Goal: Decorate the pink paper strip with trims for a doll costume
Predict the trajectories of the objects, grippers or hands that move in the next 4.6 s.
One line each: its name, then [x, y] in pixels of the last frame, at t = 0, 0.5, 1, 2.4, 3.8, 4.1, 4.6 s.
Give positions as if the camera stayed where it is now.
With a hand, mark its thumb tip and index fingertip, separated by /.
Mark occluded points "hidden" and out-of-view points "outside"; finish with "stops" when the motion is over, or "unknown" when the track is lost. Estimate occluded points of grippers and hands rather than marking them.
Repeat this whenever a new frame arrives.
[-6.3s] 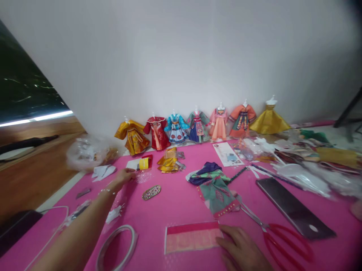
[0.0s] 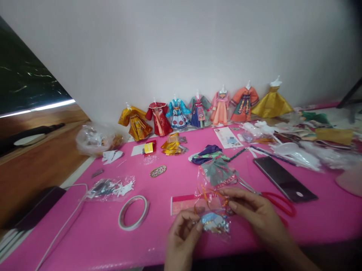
clear plastic bag: [214, 206] [210, 203] [206, 200] [203, 224] [189, 231] [183, 239] [186, 227]
bunch of blue, gold and orange trims: [214, 219] [211, 216] [207, 214] [194, 235] [173, 230] [165, 239] [172, 225]
left hand: [202, 222]/[197, 222] [199, 219]/[194, 219] [199, 219]/[191, 218] [183, 221]/[180, 209] [165, 217]/[167, 204] [152, 234]/[154, 208] [158, 232]/[154, 196]
right hand: [227, 202]/[223, 193] [231, 201]/[230, 197] [221, 216]/[222, 220] [231, 197]/[225, 187] [212, 235]/[211, 234] [206, 244]/[204, 241] [210, 237]/[206, 232]

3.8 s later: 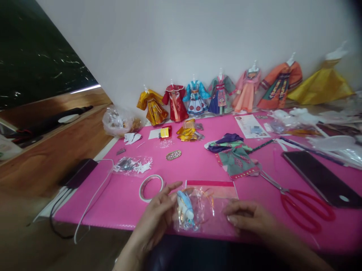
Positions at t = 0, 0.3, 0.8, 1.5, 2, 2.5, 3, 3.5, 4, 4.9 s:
clear plastic bag: [204, 212] [197, 218] [201, 208] [208, 204] [207, 208] [206, 207] [210, 209] [211, 213] [211, 210] [209, 206]
bunch of blue, gold and orange trims: [187, 209] [180, 215] [187, 204] [195, 200] [195, 205] [195, 203] [200, 206] [202, 209] [205, 208] [204, 206]
left hand: [181, 195]/[182, 185] [169, 208]/[170, 186] [175, 208]/[170, 176] [183, 199]/[185, 181] [192, 221]/[193, 190] [197, 218]/[192, 189] [204, 219]/[194, 190] [205, 219]/[200, 197] [210, 221]/[201, 192] [209, 216]/[202, 202]
right hand: [228, 220]/[225, 219] [221, 227]/[217, 223] [225, 221]/[220, 216] [227, 218]/[223, 216] [227, 219]/[221, 227] [232, 219]/[221, 206] [232, 212]/[234, 216] [230, 213]/[228, 212] [227, 217]/[223, 224] [226, 217]/[220, 220]

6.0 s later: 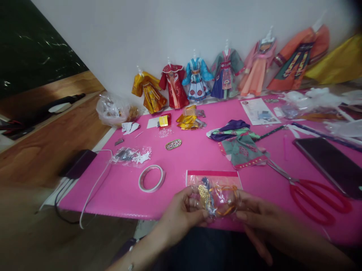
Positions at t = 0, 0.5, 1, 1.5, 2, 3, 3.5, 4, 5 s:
clear plastic bag: [214, 199] [215, 199] [216, 199] [216, 201] [216, 199] [218, 199] [221, 200] [227, 200] [211, 187]
bunch of blue, gold and orange trims: [209, 199] [210, 199] [210, 197] [210, 198] [211, 197] [214, 197] [217, 197] [226, 197] [217, 184]
left hand: [218, 215]/[208, 199] [220, 218]/[209, 203] [219, 216]/[211, 207] [223, 223]/[212, 206] [224, 224]/[213, 203] [217, 216]/[203, 211] [219, 215]/[210, 211] [238, 218]/[223, 212] [217, 195]/[207, 194]
right hand: [230, 212]/[214, 201] [230, 214]/[215, 202] [231, 212]/[215, 202] [231, 212]/[214, 203] [232, 212]/[215, 199] [232, 212]/[219, 208] [232, 216]/[220, 206] [226, 216]/[230, 204] [234, 196]/[228, 186]

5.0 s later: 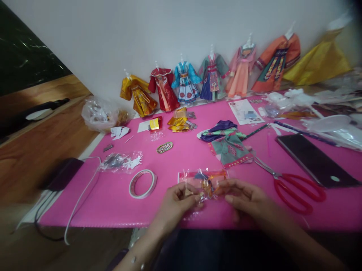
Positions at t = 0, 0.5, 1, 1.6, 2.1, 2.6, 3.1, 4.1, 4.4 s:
clear plastic bag: [201, 188] [202, 178] [203, 172] [198, 172] [200, 169] [194, 161] [185, 162] stops
bunch of blue, gold and orange trims: [206, 185] [208, 180] [216, 177] [210, 177] [218, 178] [215, 178] [211, 178] [217, 180] [220, 179]
left hand: [206, 196]/[198, 195] [198, 184]/[195, 178] [196, 178]/[192, 168] [190, 177]/[186, 168] [192, 178]/[188, 165] [185, 168]/[181, 161] [180, 162]/[176, 155] [198, 173]/[198, 180] [217, 176]/[212, 181]
right hand: [222, 196]/[218, 187] [228, 187]/[222, 176] [235, 184]/[227, 174] [230, 190]/[227, 188] [233, 186]/[223, 180] [226, 189]/[215, 182] [222, 189]/[212, 185] [229, 176]/[232, 186] [227, 177]/[232, 187]

